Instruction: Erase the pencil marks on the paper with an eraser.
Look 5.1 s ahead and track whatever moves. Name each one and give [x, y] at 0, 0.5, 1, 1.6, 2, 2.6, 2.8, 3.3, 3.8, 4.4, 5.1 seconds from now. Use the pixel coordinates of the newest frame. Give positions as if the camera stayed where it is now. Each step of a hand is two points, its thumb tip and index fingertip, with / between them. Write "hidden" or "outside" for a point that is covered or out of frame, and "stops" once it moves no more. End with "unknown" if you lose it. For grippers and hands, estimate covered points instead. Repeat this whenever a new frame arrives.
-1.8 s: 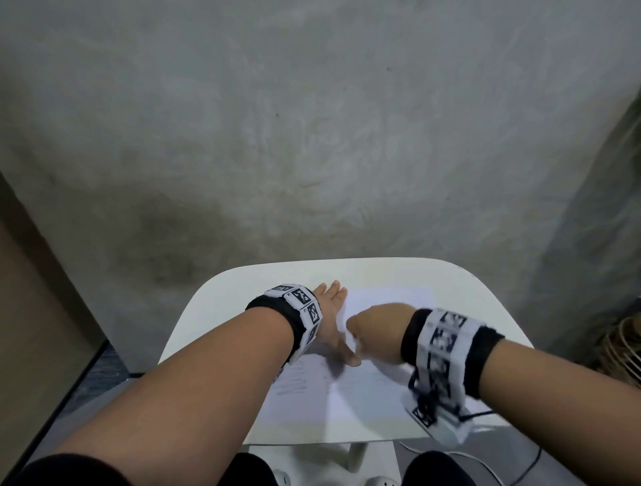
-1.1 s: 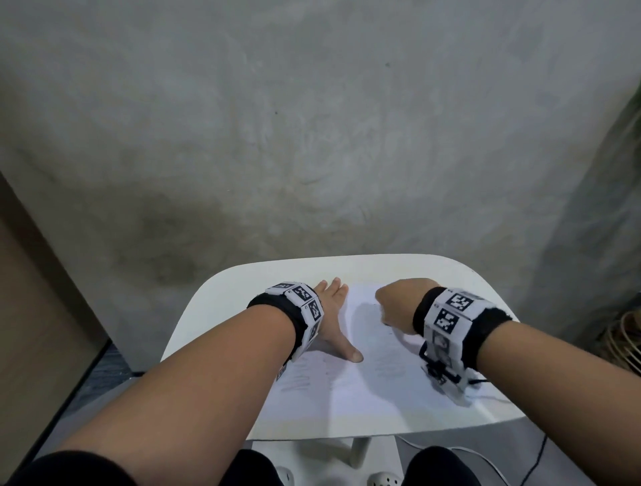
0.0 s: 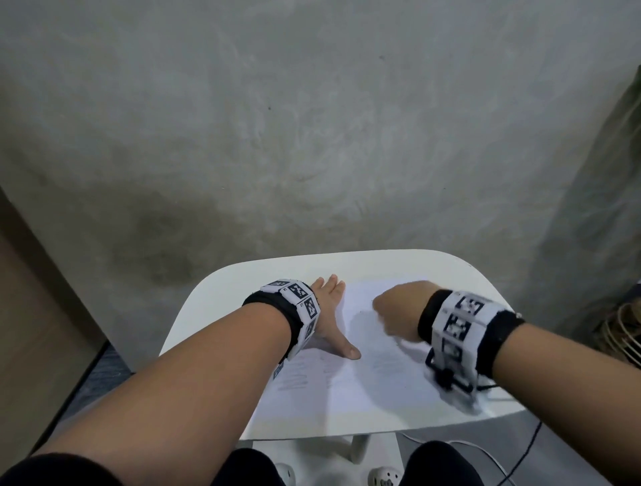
small white eraser: [380, 333] [379, 330] [393, 326] [381, 348] [373, 364] [375, 370] [378, 350] [391, 372] [386, 337] [394, 345] [404, 354]
left hand: [353, 356]/[341, 279] [356, 355]/[341, 279] [354, 355]/[341, 279] [354, 356]/[341, 279] [356, 356]/[342, 279] [357, 356]/[342, 280] [355, 355]/[341, 279] [355, 356]/[341, 279] [353, 357]/[341, 280] [363, 341]/[360, 284] [359, 361]/[363, 285]
right hand: [390, 325]/[391, 322] [382, 324]/[383, 322] [392, 321]/[393, 319] [398, 326]/[393, 329] [379, 359]/[376, 358] [378, 368]/[372, 369] [387, 349]/[378, 343] [396, 364]/[392, 368] [392, 333]/[388, 336] [383, 306]/[387, 312] [407, 352]/[404, 354]

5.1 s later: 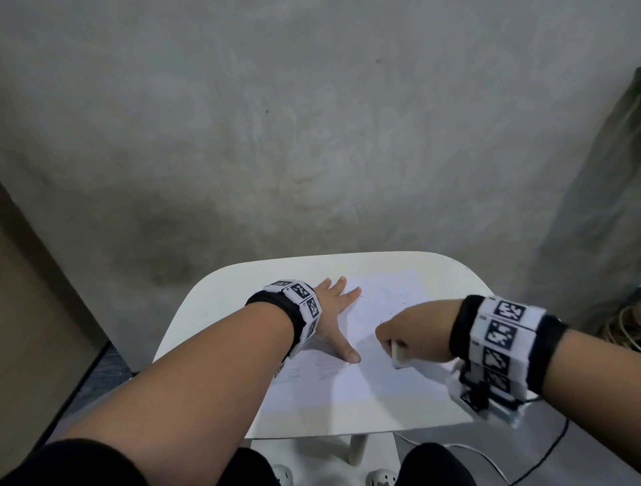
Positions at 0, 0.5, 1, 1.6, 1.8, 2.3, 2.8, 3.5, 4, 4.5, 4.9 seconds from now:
small white eraser: [397, 355] [393, 356] [371, 340] [366, 357] [388, 362] [378, 363] [369, 311] [398, 372] [400, 304] [406, 302] [368, 293]
left hand: [353, 362]/[359, 287] [352, 361]/[357, 285] [351, 360]/[357, 286] [352, 361]/[358, 286] [347, 365]/[356, 286] [348, 363]/[350, 282] [347, 365]/[349, 283] [349, 366]/[351, 284] [347, 365]/[351, 284] [405, 386]/[402, 323] [320, 339]/[304, 279]
right hand: [400, 353]/[396, 355] [398, 349]/[395, 353] [375, 341]/[373, 342] [383, 360]/[371, 351] [385, 360]/[387, 359] [376, 361]/[379, 360] [373, 317]/[372, 312] [400, 367]/[396, 373] [402, 315]/[402, 318] [405, 304]/[407, 309] [360, 283]/[360, 287]

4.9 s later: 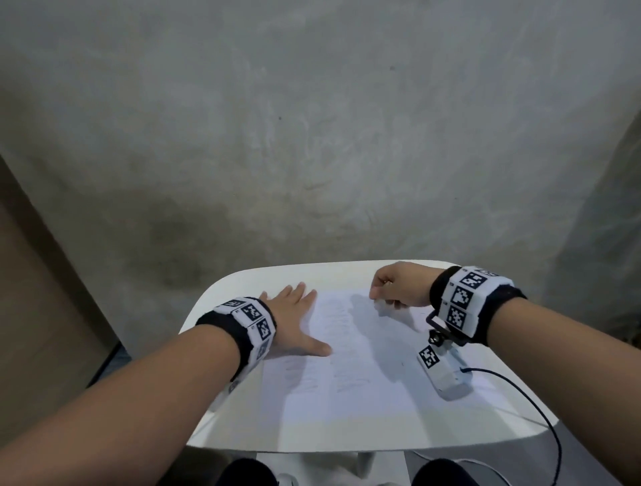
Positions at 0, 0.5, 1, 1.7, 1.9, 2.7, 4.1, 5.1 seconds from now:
small white eraser: [381, 304] hidden hidden hidden [349, 295] [355, 293] [351, 305] [347, 317]
left hand: [331, 350]/[315, 287] [338, 364]/[329, 289] stops
right hand: [372, 293]/[373, 297] [341, 303]/[335, 295] [341, 290]/[346, 292] [346, 298]/[343, 298] [349, 294]/[347, 294] [357, 292]/[355, 292] [354, 306]/[347, 303] [350, 314]/[346, 314]

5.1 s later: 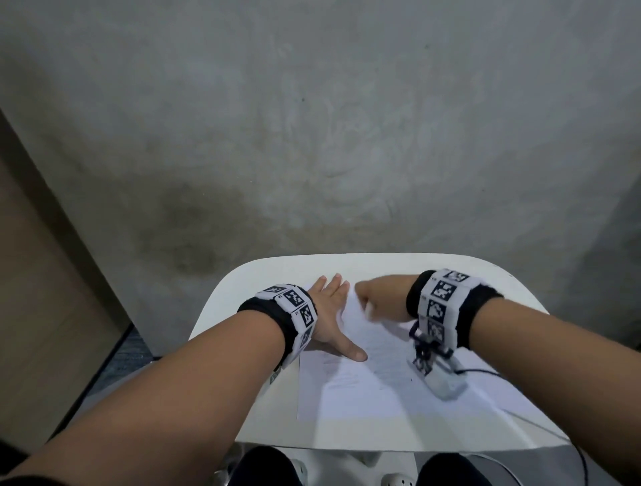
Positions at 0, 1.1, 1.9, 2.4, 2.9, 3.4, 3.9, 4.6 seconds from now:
small white eraser: [370, 312] [374, 303] [372, 280] [371, 283] [373, 314] [364, 341] [374, 333] [388, 322]
right hand: [373, 309]/[369, 308] [375, 304]/[372, 301] [378, 286]/[371, 279] [377, 291]/[377, 288] [373, 312]/[374, 313] [385, 343]/[366, 328] [385, 335]/[369, 319] [391, 323]/[386, 316]

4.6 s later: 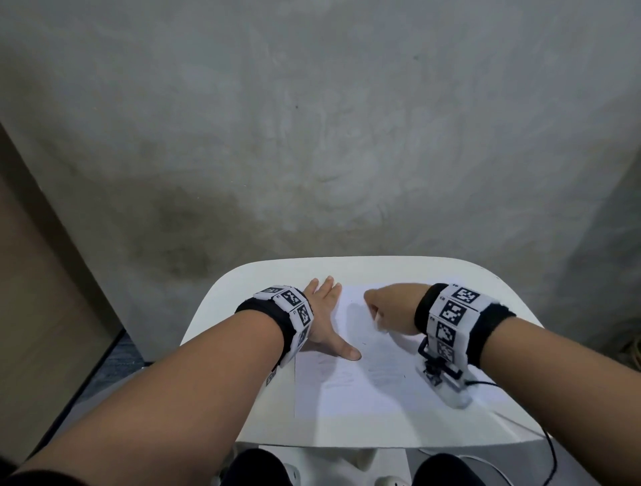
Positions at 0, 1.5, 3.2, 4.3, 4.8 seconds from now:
small white eraser: [379, 323] [390, 324] [355, 349] [381, 340] [372, 358]
left hand: [354, 357]/[337, 283] [374, 402]/[360, 324] [343, 386]/[347, 298] stops
right hand: [381, 323]/[376, 317] [396, 325]/[395, 324] [368, 343]/[361, 324] [385, 336]/[379, 334] [378, 355]/[371, 353]

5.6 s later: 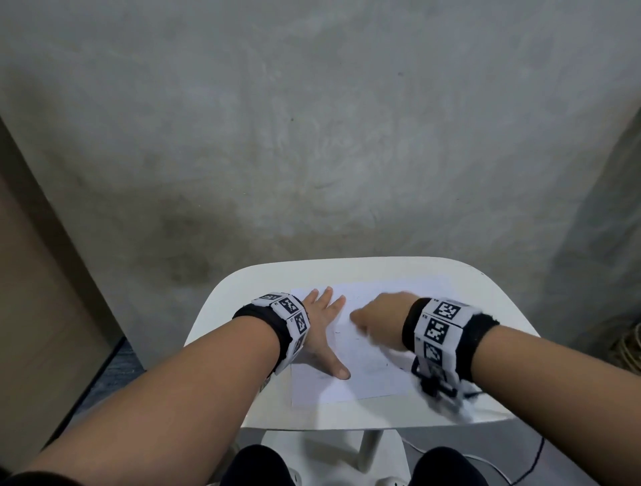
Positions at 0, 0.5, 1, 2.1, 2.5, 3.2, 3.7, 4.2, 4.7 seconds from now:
small white eraser: [369, 337] [381, 302] [379, 316] [376, 339] [375, 347] [369, 334] [365, 341] [373, 359] [373, 348]
left hand: [343, 376]/[343, 294] [344, 375]/[343, 295] [355, 373]/[361, 294] stops
right hand: [375, 339]/[367, 337] [375, 292]/[376, 300] [385, 318]/[374, 314] [381, 343]/[373, 330] [397, 363]/[376, 342] [374, 330]/[379, 334] [369, 337]/[375, 346] [378, 352]/[384, 360] [377, 355]/[380, 356]

